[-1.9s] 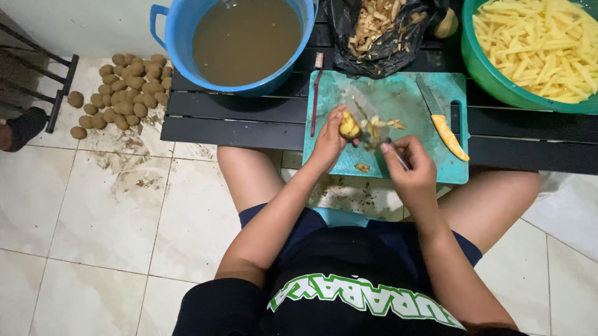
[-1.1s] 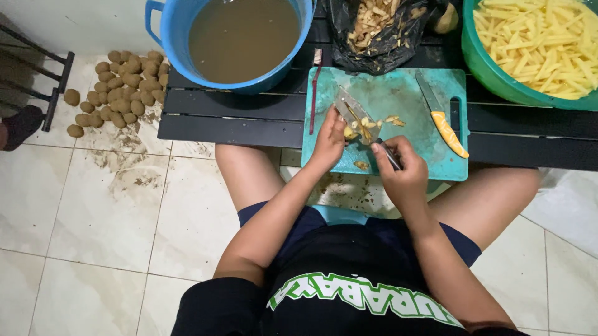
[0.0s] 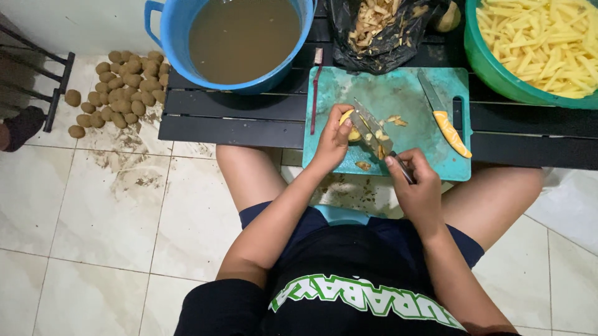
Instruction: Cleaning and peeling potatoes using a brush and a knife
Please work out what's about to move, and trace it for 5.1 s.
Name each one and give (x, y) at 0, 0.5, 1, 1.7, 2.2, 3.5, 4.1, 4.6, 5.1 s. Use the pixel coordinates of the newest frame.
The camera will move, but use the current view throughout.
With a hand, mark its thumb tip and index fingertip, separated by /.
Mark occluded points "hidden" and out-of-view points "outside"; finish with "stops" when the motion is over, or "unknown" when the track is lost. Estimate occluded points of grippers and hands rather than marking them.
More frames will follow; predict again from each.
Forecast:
small yellow potato: (351, 127) (359, 129) (359, 137) (351, 125) (349, 111) (356, 122) (348, 126) (350, 124) (357, 127)
metal peeler knife with dark handle: (381, 143) (386, 125) (382, 140) (380, 144) (370, 145) (381, 111) (370, 133) (383, 137) (380, 116)
left hand: (346, 118)/(352, 109) (354, 122)/(360, 112) (353, 120)/(365, 111) (340, 114)/(352, 110) (333, 109)/(341, 107) (338, 111)/(351, 109) (333, 116)/(346, 106) (332, 118)/(351, 108) (336, 119)/(356, 114)
right hand: (389, 156)/(394, 162) (397, 139)/(400, 146) (389, 155)/(393, 160) (389, 160)/(393, 163) (375, 161)/(385, 162) (386, 126)/(392, 132) (374, 149)/(384, 156) (390, 146)/(397, 152) (383, 133)/(391, 138)

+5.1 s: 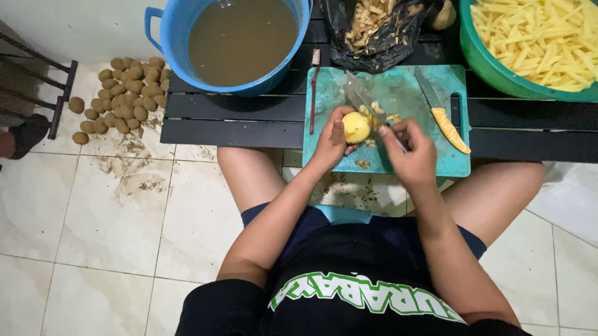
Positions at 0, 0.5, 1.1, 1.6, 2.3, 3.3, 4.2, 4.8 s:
small yellow potato: (355, 127) (351, 129) (348, 113) (346, 112) (346, 128) (345, 128) (348, 130) (346, 121)
metal peeler knife with dark handle: (377, 115) (378, 141) (384, 136) (398, 152) (367, 145) (371, 140) (376, 143) (381, 133)
left hand: (334, 119)/(354, 114) (338, 117)/(355, 109) (355, 125)/(342, 99) (337, 110)/(343, 100) (329, 104)/(351, 111) (327, 107)/(345, 108) (332, 110)/(346, 111) (327, 106)/(348, 105)
right hand: (381, 132)/(389, 137) (386, 153)/(392, 158) (396, 146)/(399, 153) (406, 163)/(409, 168) (373, 158)/(384, 160) (379, 153)/(389, 155) (385, 157)/(391, 159) (389, 144)/(395, 147)

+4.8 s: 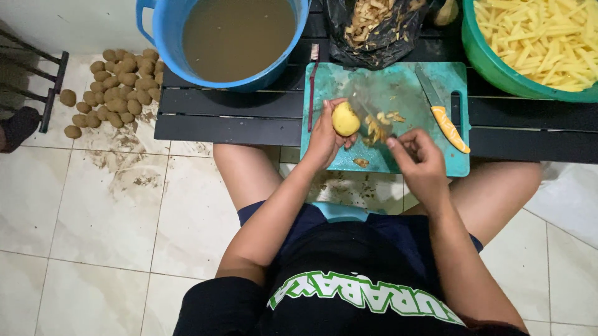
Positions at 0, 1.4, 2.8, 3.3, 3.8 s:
small yellow potato: (346, 119) (357, 130) (343, 126) (347, 125) (339, 115)
metal peeler knife with dark handle: (381, 132) (385, 108) (366, 133) (364, 126) (372, 128)
left hand: (327, 103)/(348, 103) (335, 109)/(364, 110) (332, 105)/(350, 109) (334, 109)/(349, 117) (331, 103)/(344, 108)
right hand: (389, 142)/(395, 146) (394, 123)/(400, 128) (373, 149)/(384, 153) (374, 135)/(382, 139) (379, 141)/(389, 150)

